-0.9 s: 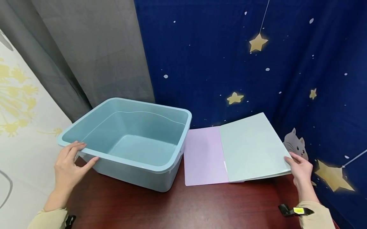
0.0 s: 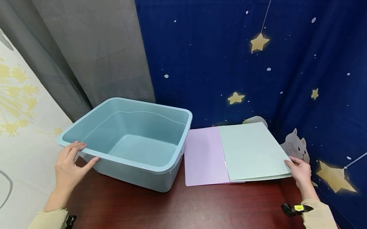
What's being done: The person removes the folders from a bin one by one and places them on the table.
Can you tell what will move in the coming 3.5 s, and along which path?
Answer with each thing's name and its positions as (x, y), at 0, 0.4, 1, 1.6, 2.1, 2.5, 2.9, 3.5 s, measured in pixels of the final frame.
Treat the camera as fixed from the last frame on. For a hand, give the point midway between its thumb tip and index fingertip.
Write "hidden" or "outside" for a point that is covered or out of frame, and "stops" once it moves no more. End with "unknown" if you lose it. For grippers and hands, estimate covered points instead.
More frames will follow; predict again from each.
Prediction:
left hand: (87, 153) (86, 153) (87, 152) (87, 152) (86, 153) (86, 152) (88, 151) (114, 147)
right hand: (286, 159) (287, 161) (287, 160) (284, 154) (281, 152) (278, 150) (276, 149) (273, 150)

